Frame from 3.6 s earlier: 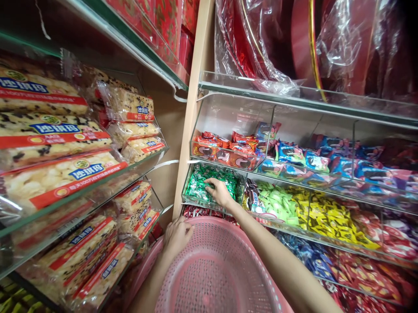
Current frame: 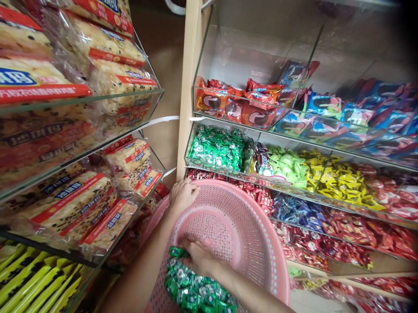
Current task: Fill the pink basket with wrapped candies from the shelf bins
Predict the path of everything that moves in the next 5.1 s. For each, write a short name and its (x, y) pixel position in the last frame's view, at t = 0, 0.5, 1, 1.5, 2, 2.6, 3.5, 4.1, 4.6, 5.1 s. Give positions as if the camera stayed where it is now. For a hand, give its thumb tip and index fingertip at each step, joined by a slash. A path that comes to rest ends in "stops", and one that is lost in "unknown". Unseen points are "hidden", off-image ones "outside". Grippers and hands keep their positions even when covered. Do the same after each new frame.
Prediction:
pink perforated plastic basket: (214, 248) (212, 244) (211, 239) (209, 231) stops
handful of green wrapped candies: (183, 255) (177, 259) (208, 175) (208, 154) (209, 154) (212, 147) (215, 148) hidden hidden hidden
right hand: (182, 262)/(177, 248) (170, 269)/(168, 252) (204, 172)/(200, 172) (197, 159)/(207, 150) (203, 161)/(205, 153) (208, 151)/(207, 147) (209, 150)/(208, 145) (199, 159)/(196, 154) stops

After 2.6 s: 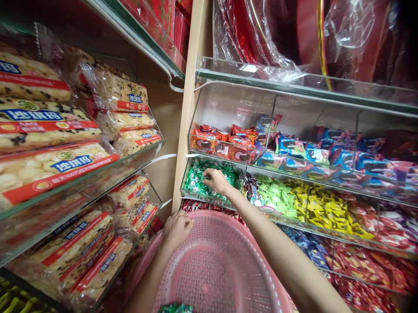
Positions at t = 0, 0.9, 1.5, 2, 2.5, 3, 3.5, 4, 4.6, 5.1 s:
right hand: (204, 182)/(202, 178) (205, 182)/(204, 177) (195, 191)/(193, 185) (196, 190)/(193, 184) (194, 191)/(193, 183) (193, 192)/(194, 184) (196, 190)/(194, 183) (196, 190)/(191, 192) stops

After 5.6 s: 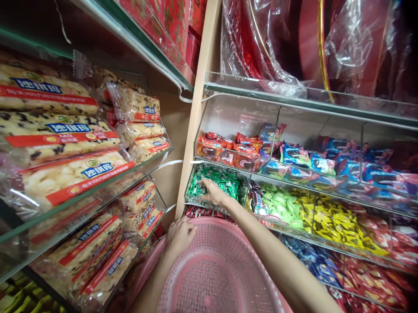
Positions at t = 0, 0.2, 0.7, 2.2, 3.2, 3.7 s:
right hand: (200, 199)/(198, 185) (200, 200)/(200, 189) (201, 191)/(202, 183) (213, 192)/(212, 185) (209, 193)/(210, 185) (210, 187)/(211, 181)

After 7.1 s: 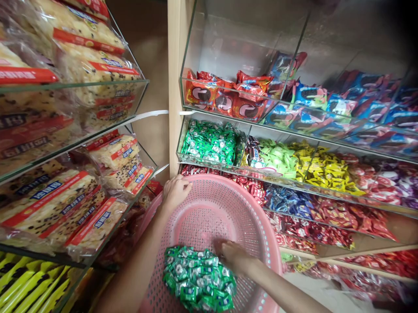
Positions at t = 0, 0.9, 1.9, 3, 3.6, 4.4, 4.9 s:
pink perforated plastic basket: (208, 243) (208, 243) (208, 241) (206, 225) stops
handful of green wrapped candies: hidden (226, 255) (224, 256) (212, 153) stops
right hand: (224, 260)/(221, 260) (231, 255)/(226, 252) (228, 253)/(224, 252) (208, 160)/(210, 156) (209, 160)/(208, 157) (206, 161)/(206, 155) (204, 160)/(212, 161)

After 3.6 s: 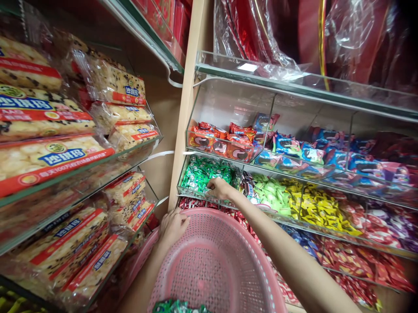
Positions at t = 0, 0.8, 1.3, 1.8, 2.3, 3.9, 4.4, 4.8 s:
pink perforated plastic basket: (204, 270) (204, 270) (203, 269) (203, 268) (204, 270) (208, 292) stops
handful of green wrapped candies: hidden hidden hidden hidden hidden (166, 290) (167, 311) outside
right hand: (208, 194)/(207, 190) (206, 194)/(206, 188) (204, 194)/(211, 195) (207, 183)/(209, 182) (207, 188)/(205, 182) (163, 302)/(164, 290) outside outside

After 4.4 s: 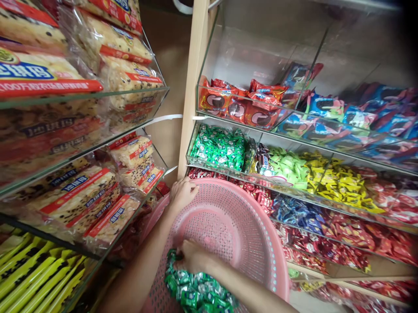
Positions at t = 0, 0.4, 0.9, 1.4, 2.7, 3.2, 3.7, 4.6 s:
pink perforated plastic basket: (214, 246) (214, 246) (213, 245) (210, 237) (210, 228) stops
handful of green wrapped candies: (178, 256) (176, 263) (179, 269) hidden (213, 158) (215, 159) (213, 156) (215, 148)
right hand: (176, 269)/(178, 263) (172, 272)/(176, 261) (168, 276)/(174, 268) (188, 235)/(195, 232) (210, 162)/(210, 161) (216, 164)/(213, 163) (218, 165)/(212, 161) (206, 144)/(210, 141)

